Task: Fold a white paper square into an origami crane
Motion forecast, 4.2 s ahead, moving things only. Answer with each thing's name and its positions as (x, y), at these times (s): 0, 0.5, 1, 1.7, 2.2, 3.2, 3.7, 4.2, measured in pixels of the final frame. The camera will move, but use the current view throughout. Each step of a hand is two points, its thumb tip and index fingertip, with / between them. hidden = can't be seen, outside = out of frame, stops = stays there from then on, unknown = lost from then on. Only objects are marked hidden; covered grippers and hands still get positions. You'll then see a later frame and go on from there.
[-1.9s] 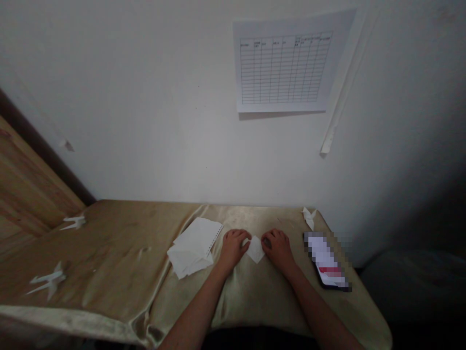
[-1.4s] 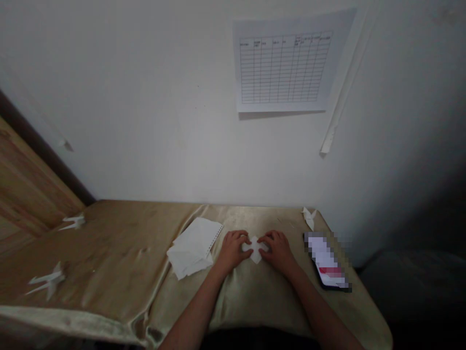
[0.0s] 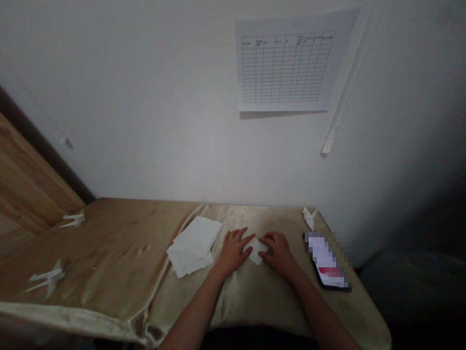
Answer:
partly folded white origami paper: (256, 250) (254, 251) (267, 237) (254, 243) stops
left hand: (250, 250)/(256, 236) (250, 249)/(249, 238) (251, 244)/(248, 226) (251, 248)/(253, 240) (249, 250)/(254, 240) (251, 257)/(254, 240) (252, 258)/(255, 242) (254, 257)/(256, 244)
right hand: (261, 253)/(259, 240) (261, 253)/(260, 242) (269, 241)/(269, 240) (262, 245)/(259, 246) (264, 246)/(259, 242) (266, 244)/(261, 244) stops

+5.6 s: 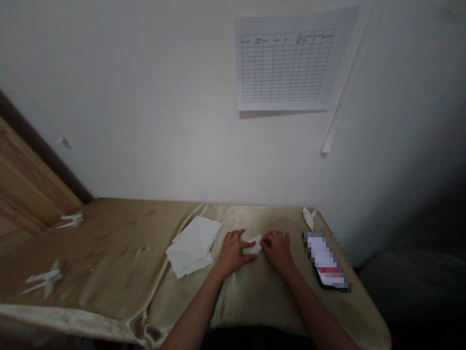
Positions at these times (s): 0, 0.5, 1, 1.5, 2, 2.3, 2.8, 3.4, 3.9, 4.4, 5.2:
right hand: (263, 241)/(262, 243) (263, 240)/(262, 242) (263, 241)/(262, 243) (263, 240)/(262, 242) (263, 240)/(262, 242) (262, 240)/(262, 241) (269, 239)/(268, 242) (266, 240)/(266, 239) (265, 243)/(264, 240) (263, 248)/(262, 241) (258, 253)/(260, 241)

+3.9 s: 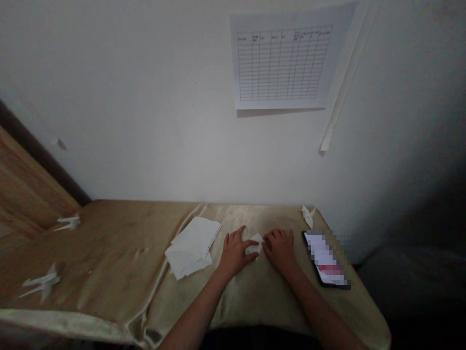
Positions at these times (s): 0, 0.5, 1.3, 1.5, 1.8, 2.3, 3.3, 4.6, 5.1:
right hand: (265, 242)/(264, 240) (262, 247)/(262, 240) (258, 253)/(260, 240) (258, 256)/(259, 241) (257, 259)/(260, 241) (264, 244)/(261, 240) (258, 253)/(261, 240) (267, 239)/(264, 239) (264, 244)/(262, 241)

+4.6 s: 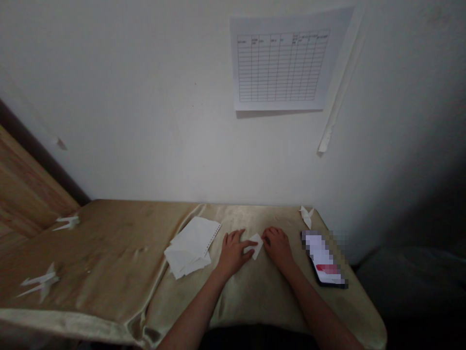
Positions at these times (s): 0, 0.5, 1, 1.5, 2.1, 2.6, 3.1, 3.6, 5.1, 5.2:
right hand: (266, 239)/(262, 239) (263, 244)/(260, 241) (259, 250)/(257, 245) (261, 250)/(256, 242) (263, 249)/(255, 245) (257, 255)/(257, 253) (259, 250)/(257, 251) (262, 250)/(257, 244) (259, 249)/(252, 244) (259, 249)/(251, 243)

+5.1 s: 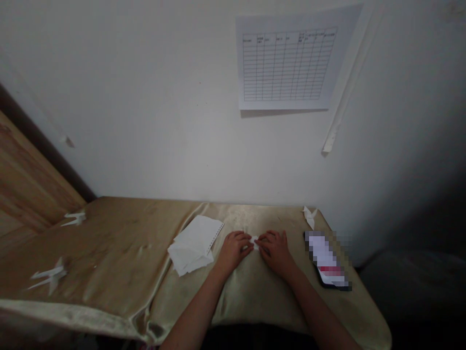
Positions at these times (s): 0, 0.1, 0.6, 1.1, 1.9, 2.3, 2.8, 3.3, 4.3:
right hand: (261, 249)/(254, 244) (261, 248)/(253, 243) (260, 247)/(255, 243) (258, 246)/(256, 244) (258, 245)/(256, 243) (258, 246)/(255, 243) (258, 245)/(255, 244) (259, 248)/(255, 243) (269, 253)/(254, 242)

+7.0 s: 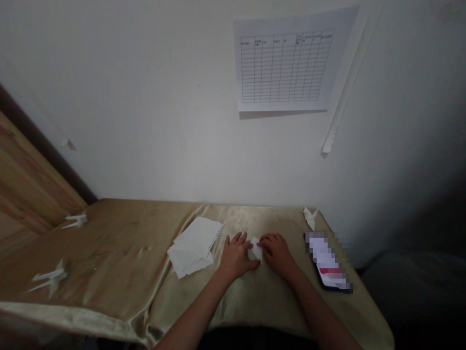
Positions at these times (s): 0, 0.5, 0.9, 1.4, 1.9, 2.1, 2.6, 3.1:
left hand: (258, 265)/(253, 248) (260, 269)/(254, 247) (252, 254)/(252, 247) (249, 249)/(252, 245) (253, 261)/(252, 246) (255, 267)/(252, 245) (254, 263)/(252, 246) (249, 246)/(252, 243)
right hand: (265, 249)/(257, 246) (266, 249)/(258, 246) (264, 249)/(257, 245) (264, 248)/(258, 246) (262, 259)/(258, 245) (261, 262)/(258, 245) (262, 260)/(258, 246) (264, 245)/(259, 245)

